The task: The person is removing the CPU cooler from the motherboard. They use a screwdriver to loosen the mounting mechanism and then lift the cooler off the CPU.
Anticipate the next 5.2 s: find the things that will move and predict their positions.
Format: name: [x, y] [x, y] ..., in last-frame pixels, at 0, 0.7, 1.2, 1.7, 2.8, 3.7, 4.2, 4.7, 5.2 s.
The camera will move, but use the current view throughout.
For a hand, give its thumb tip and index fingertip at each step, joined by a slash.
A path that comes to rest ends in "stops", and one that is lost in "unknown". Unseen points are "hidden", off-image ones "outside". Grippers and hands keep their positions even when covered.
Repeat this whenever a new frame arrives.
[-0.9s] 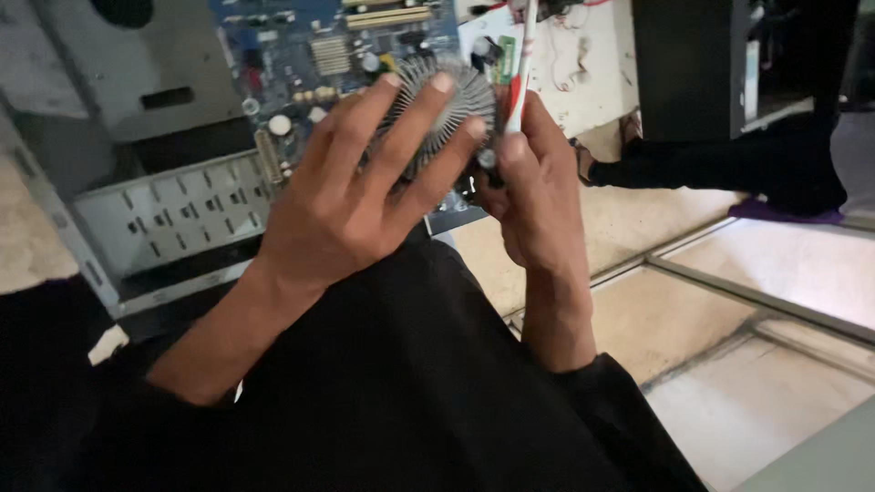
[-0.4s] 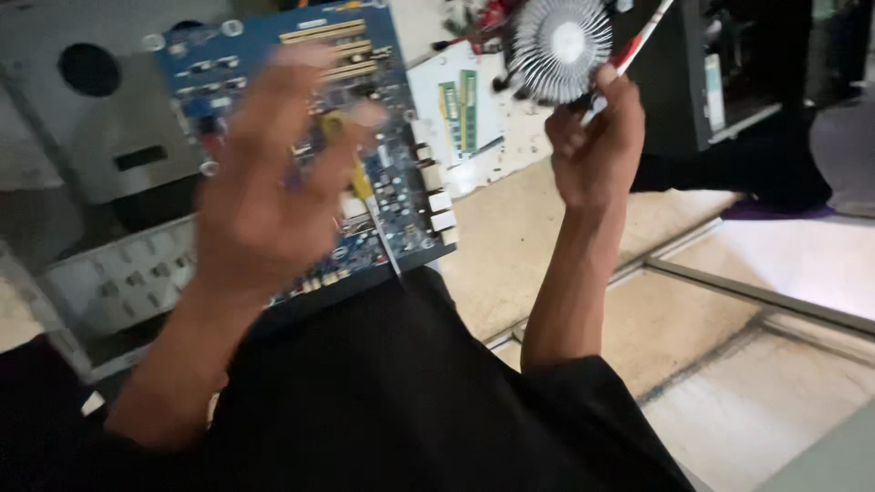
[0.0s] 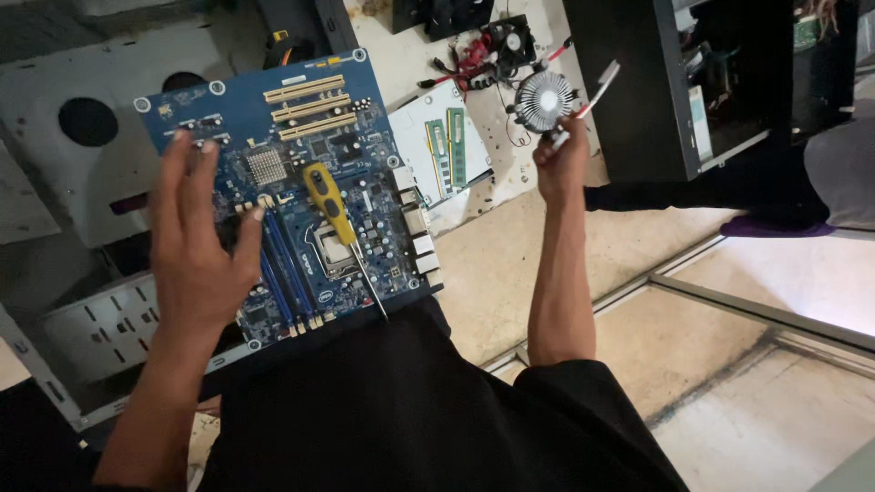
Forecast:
round finned CPU cooler: [545, 101] [505, 107] [497, 114] [488, 120] [488, 120] [488, 120] [488, 120] [488, 120] hidden
red and white toothbrush: [585, 108] [540, 109] [528, 113] [551, 119] [434, 158] [544, 125] [477, 148] [358, 229] [339, 136]
yellow-handled screwdriver: [344, 232] [344, 232] [344, 232] [344, 232] [359, 170] [234, 164] [208, 163] [225, 161] [214, 168]
left hand: [254, 204]/[212, 150] [259, 194]/[219, 146] [258, 201]/[221, 157] [268, 194]/[280, 168] [299, 246]/[283, 207] [252, 249]/[228, 215] [213, 237]/[206, 203] [221, 239]/[212, 221] [217, 250]/[214, 226]
right hand: [560, 120]/[567, 125] [522, 127]/[527, 130] [518, 127]/[519, 128] [545, 143]/[548, 133] [388, 247]/[393, 207] [543, 143]/[550, 138] [485, 164]/[467, 145] [398, 249]/[385, 237] [381, 132]/[362, 127]

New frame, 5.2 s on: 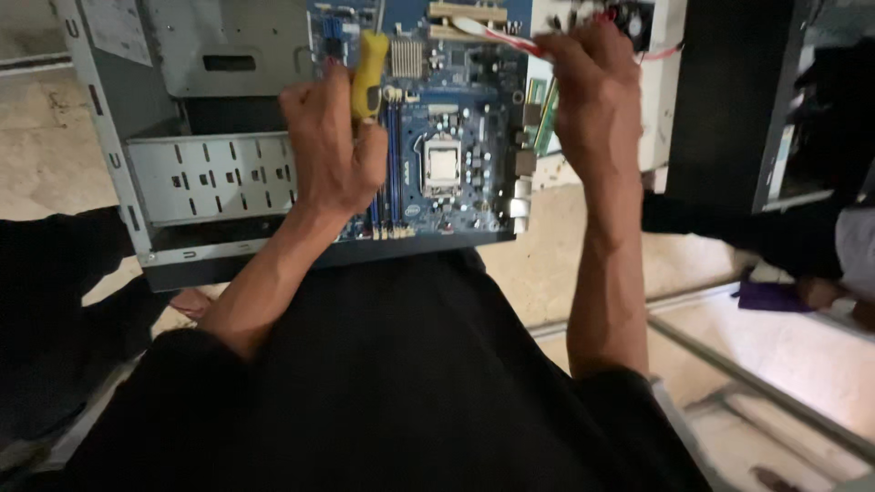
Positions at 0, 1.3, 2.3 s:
red and white toothbrush: [517, 42] [499, 23] [512, 24]
yellow-handled screwdriver: [375, 37] [330, 18] [349, 26]
left hand: [369, 118]/[368, 94] [336, 107]/[331, 92] [362, 117]/[349, 117]
right hand: [559, 52]/[543, 41] [542, 28]/[518, 12] [562, 21]/[537, 10]

